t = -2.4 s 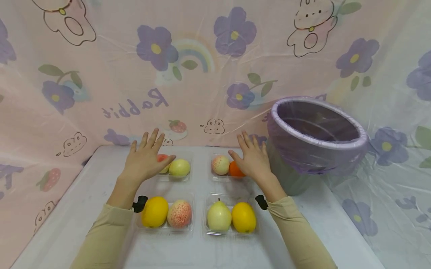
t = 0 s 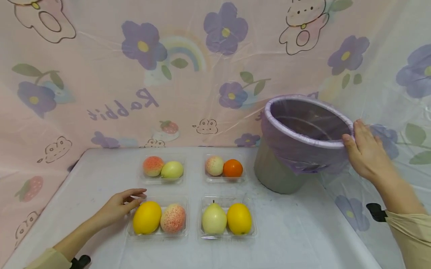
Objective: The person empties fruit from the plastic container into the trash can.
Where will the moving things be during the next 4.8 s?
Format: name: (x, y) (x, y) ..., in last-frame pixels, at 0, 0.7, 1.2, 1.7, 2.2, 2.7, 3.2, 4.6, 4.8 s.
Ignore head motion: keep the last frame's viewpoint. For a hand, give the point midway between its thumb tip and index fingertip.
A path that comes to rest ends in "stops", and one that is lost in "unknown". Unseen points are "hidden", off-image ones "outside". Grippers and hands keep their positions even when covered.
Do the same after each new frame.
clear plastic container: (158, 220) (158, 220) (159, 219) (159, 213) (169, 189) (199, 160) (230, 133) (302, 97) (307, 100)
yellow lemon: (147, 217) (147, 217) (148, 217) (147, 212) (156, 190) (186, 159) (216, 135) (292, 95) (296, 98)
pink speckled peach: (173, 219) (173, 219) (174, 220) (174, 211) (184, 184) (214, 154) (244, 130) (315, 94) (318, 98)
left hand: (145, 197) (147, 198) (147, 197) (143, 191) (148, 171) (175, 140) (203, 117) (278, 73) (285, 75)

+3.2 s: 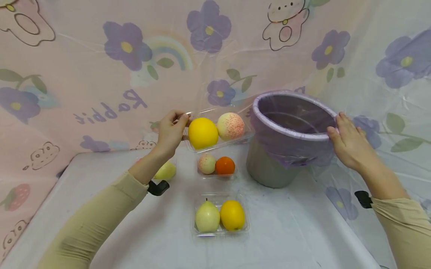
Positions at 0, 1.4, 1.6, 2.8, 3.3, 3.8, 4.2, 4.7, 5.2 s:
clear plastic container: (217, 130) (286, 92) (291, 95) (294, 105) (293, 104) (293, 97) (293, 94) (279, 94) (239, 109)
yellow lemon: (203, 133) (276, 90) (280, 93) (287, 106) hidden hidden hidden hidden hidden
pink speckled peach: (230, 126) (299, 88) (302, 92) (303, 104) hidden hidden hidden hidden hidden
left hand: (190, 116) (262, 69) (270, 71) (297, 82) (303, 76) (292, 69) (275, 63) (246, 70) (206, 89)

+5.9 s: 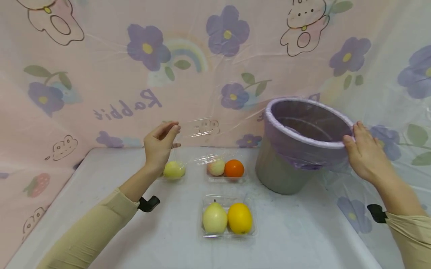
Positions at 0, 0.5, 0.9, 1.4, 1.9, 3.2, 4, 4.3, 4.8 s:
clear plastic container: (203, 142) (182, 166) (170, 186) (166, 203) (160, 212) (158, 215) stops
left hand: (179, 125) (164, 148) (156, 169) (151, 183) (145, 188) (143, 177) (194, 167) (208, 170) (219, 187)

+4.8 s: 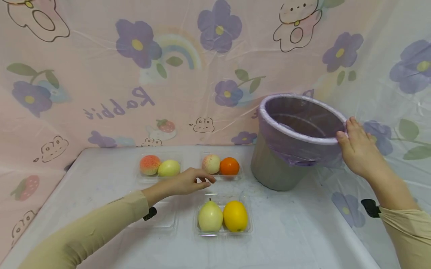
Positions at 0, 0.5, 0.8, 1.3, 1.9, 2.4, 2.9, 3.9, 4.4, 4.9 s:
clear plastic container: (224, 216) (224, 216) (224, 216) (224, 216) (227, 215) (228, 211) (225, 200) (227, 151) (231, 126) (239, 107)
pale green pear: (210, 217) (210, 217) (210, 217) (210, 217) (214, 214) (216, 211) (213, 200) (215, 151) (218, 128) (227, 109)
yellow lemon: (235, 216) (235, 216) (235, 216) (235, 217) (238, 216) (240, 211) (237, 200) (237, 144) (241, 121) (250, 102)
left hand: (214, 185) (214, 196) (214, 197) (216, 197) (220, 193) (220, 188) (217, 177) (210, 128) (210, 103) (218, 83)

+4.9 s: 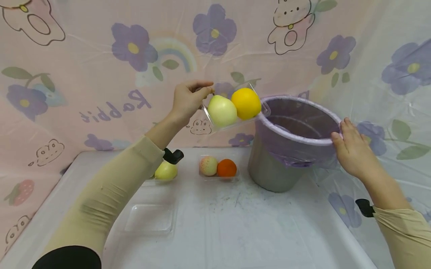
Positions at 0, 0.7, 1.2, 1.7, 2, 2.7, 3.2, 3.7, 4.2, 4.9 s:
clear plastic container: (235, 108) (271, 101) (292, 103) (302, 109) (297, 110) (291, 110) (294, 106) (290, 94) (278, 95) (253, 116)
pale green pear: (222, 111) (258, 102) (280, 103) (292, 109) (289, 112) hidden hidden hidden hidden hidden
yellow lemon: (246, 104) (282, 97) (303, 97) (313, 102) (305, 104) hidden hidden hidden hidden hidden
left hand: (214, 85) (253, 74) (277, 74) (293, 81) (295, 86) (296, 84) (286, 77) (270, 72) (252, 79) (224, 102)

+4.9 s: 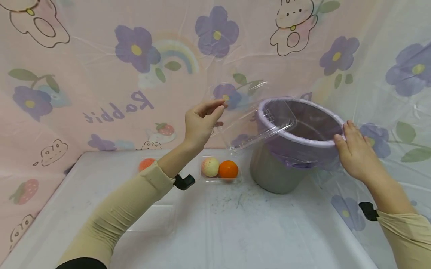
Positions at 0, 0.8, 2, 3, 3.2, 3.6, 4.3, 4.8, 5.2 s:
clear plastic container: (255, 117) (232, 166) (222, 210) stops
left hand: (226, 103) (214, 151) (213, 191) (210, 188) (211, 179) (209, 156) (207, 150) (206, 155) (207, 156)

